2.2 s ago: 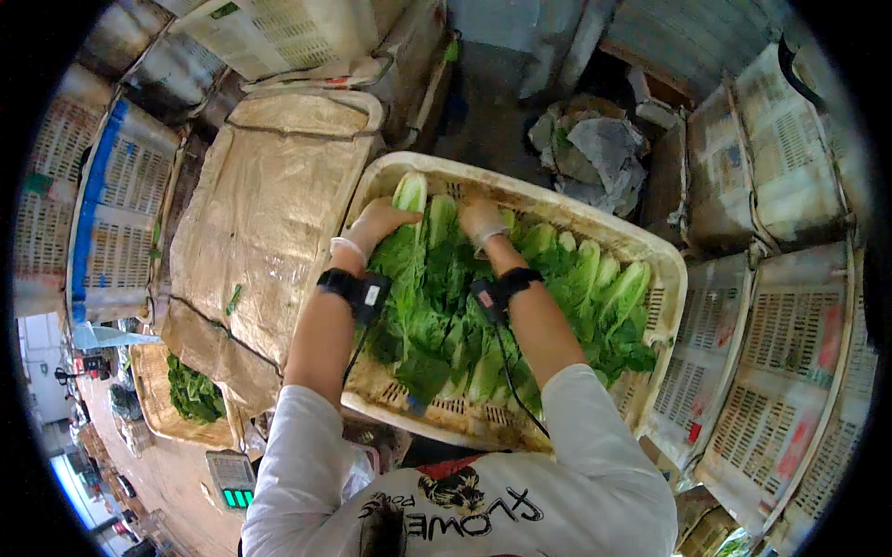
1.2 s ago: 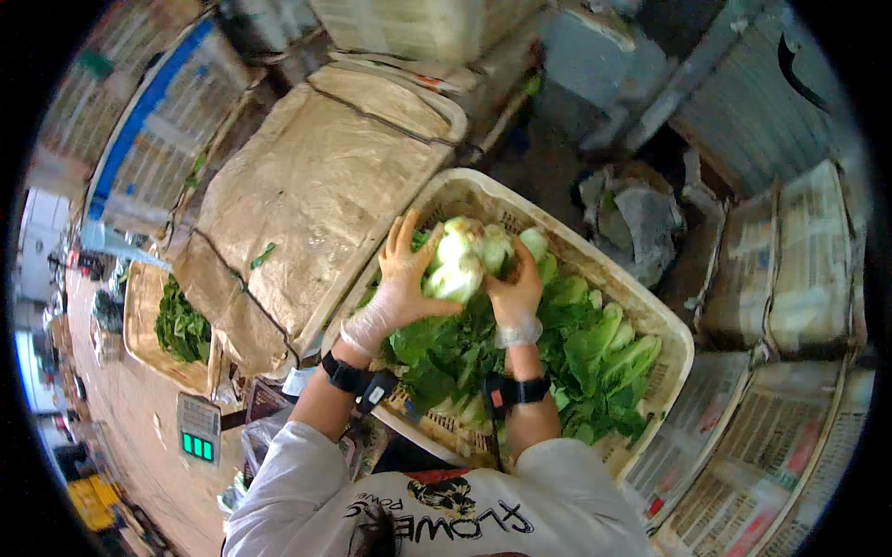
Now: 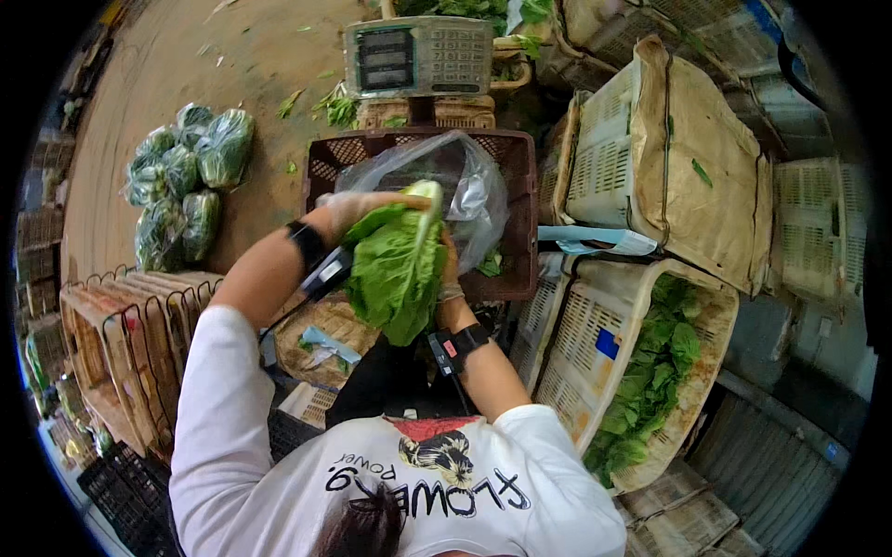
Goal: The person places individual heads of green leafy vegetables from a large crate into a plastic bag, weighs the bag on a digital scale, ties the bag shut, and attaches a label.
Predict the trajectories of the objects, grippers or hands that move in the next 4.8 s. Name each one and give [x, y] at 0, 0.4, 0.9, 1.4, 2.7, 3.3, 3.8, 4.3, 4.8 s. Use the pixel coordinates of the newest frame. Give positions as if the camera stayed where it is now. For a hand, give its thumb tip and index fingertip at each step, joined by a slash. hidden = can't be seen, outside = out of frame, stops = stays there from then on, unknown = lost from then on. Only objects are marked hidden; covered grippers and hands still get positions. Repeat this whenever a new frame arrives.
clear plastic bag: [446, 195] [446, 195] [415, 201] [428, 208] hidden hidden [404, 215] stops
bunch of green leafy vegetables: [397, 258] [448, 228] [428, 209] [433, 207] hidden hidden [458, 207] stops
bunch of green leafy vegetables: hidden hidden hidden hidden [649, 365] [653, 353] [672, 380] [711, 393] [599, 323]
left hand: [417, 201]/[433, 211] [480, 195]/[465, 176] [371, 196]/[366, 183] [363, 259]/[371, 230] [682, 354]/[690, 321] [677, 345]/[670, 324] [677, 373]/[697, 348] [712, 389]/[739, 362] [574, 357]/[570, 281]
right hand: [443, 227]/[417, 222] [481, 218]/[503, 233] [431, 211]/[445, 180] [420, 200]/[446, 172] [661, 376]/[654, 388] [671, 355]/[665, 356] [680, 399]/[694, 392] [719, 407]/[742, 405] [630, 338]/[647, 258]

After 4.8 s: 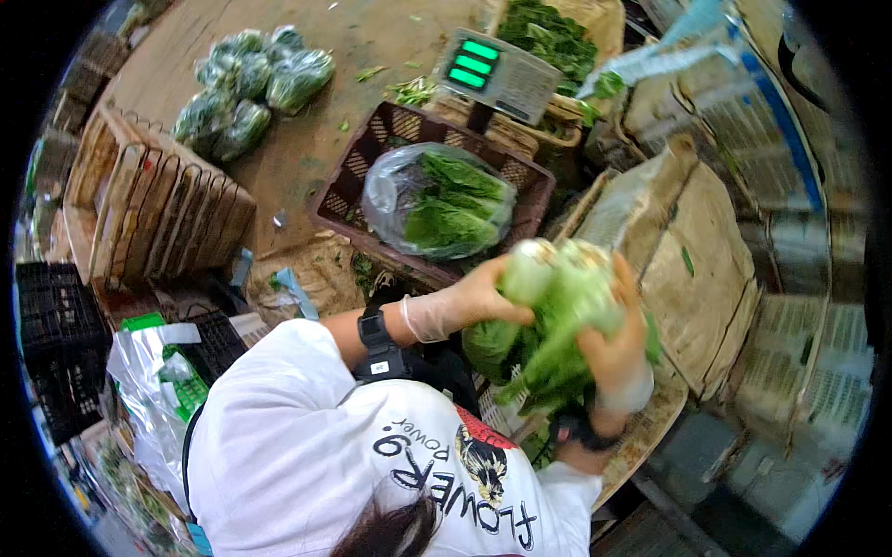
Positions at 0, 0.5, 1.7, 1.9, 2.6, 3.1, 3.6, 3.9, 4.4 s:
clear plastic bag: [436, 201] [436, 201] [438, 200] [437, 193] [446, 181] [440, 184] [454, 188] [463, 199] [509, 209]
bunch of green leafy vegetables: [560, 313] [439, 210] [426, 176] [429, 179] [437, 166] [440, 173] stops
left hand: [531, 321]/[548, 268] [401, 193]/[431, 190] [362, 174]/[367, 181] [383, 168]/[373, 173] [384, 186]/[386, 212] [385, 122]/[411, 134] [380, 115]/[403, 118] [384, 100]/[374, 87] [600, 411]/[597, 409]
right hand: [585, 324]/[616, 262] [407, 185]/[417, 191] [393, 213]/[402, 171] [406, 201]/[419, 165] [393, 198]/[398, 157] [369, 204]/[384, 170] [536, 203]/[561, 209] [520, 237]/[554, 231] [593, 447]/[607, 463]

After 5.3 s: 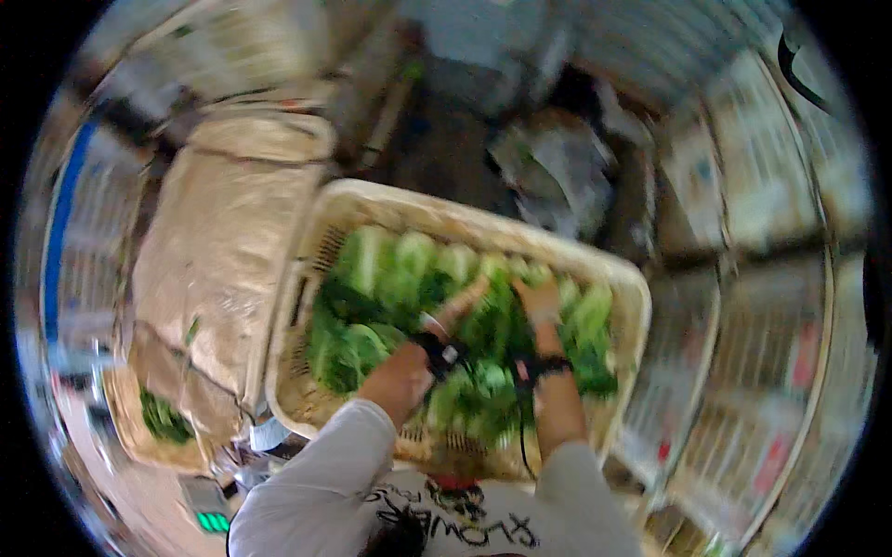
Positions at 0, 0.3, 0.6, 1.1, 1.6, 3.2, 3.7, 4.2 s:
clear plastic bag: [270, 512] [270, 512] [270, 512] [270, 512] [270, 512] [285, 523] [291, 525] [295, 509]
bunch of green leafy vegetables: [502, 313] [508, 341] [408, 425] [273, 554] [313, 485] [283, 501] [291, 500] [296, 502]
left hand: [490, 283]/[509, 291] [484, 345]/[490, 276] [344, 516]/[332, 399] [245, 551]/[245, 534] [272, 476]/[268, 472] outside [306, 493]/[274, 487] [258, 516]/[265, 522]
right hand: [518, 282]/[550, 277] [563, 303]/[580, 270] [439, 396]/[454, 330] [264, 525]/[265, 537] [327, 461]/[336, 453] [253, 483]/[252, 479] [242, 501]/[227, 479] [576, 281]/[595, 279]

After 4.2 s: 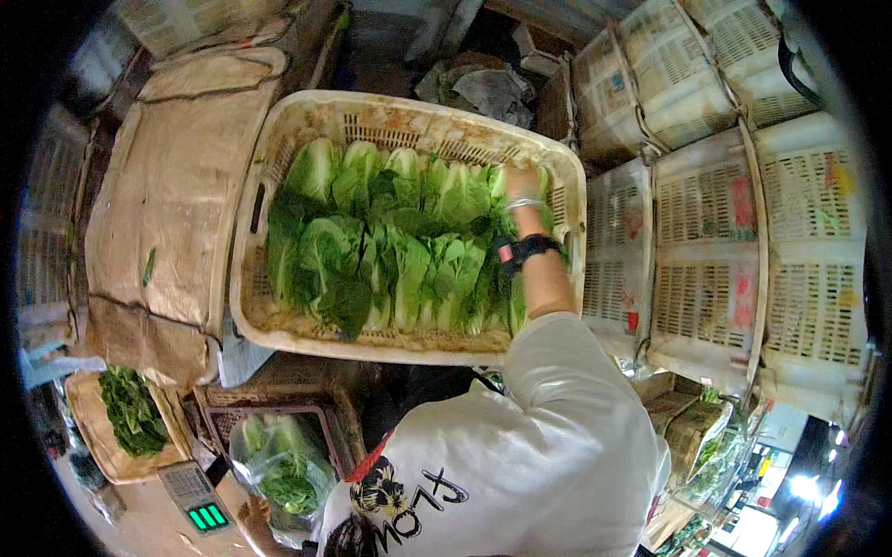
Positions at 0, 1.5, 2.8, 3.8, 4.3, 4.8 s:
clear plastic bag: [283, 471] hidden hidden [300, 545] [300, 522] [297, 505]
bunch of green leafy vegetables: [519, 209] [485, 213] [528, 203] [297, 553] [308, 540] [326, 537]
left hand: [248, 490]/[258, 495] [486, 186]/[469, 169] [524, 221]/[525, 165] [303, 542]/[281, 519] [318, 520]/[308, 504] [345, 513]/[335, 499]
right hand: [505, 160]/[521, 160] [506, 197]/[517, 199] [558, 215]/[587, 203] [256, 529]/[243, 515] [283, 515]/[260, 508] [298, 493]/[298, 473]

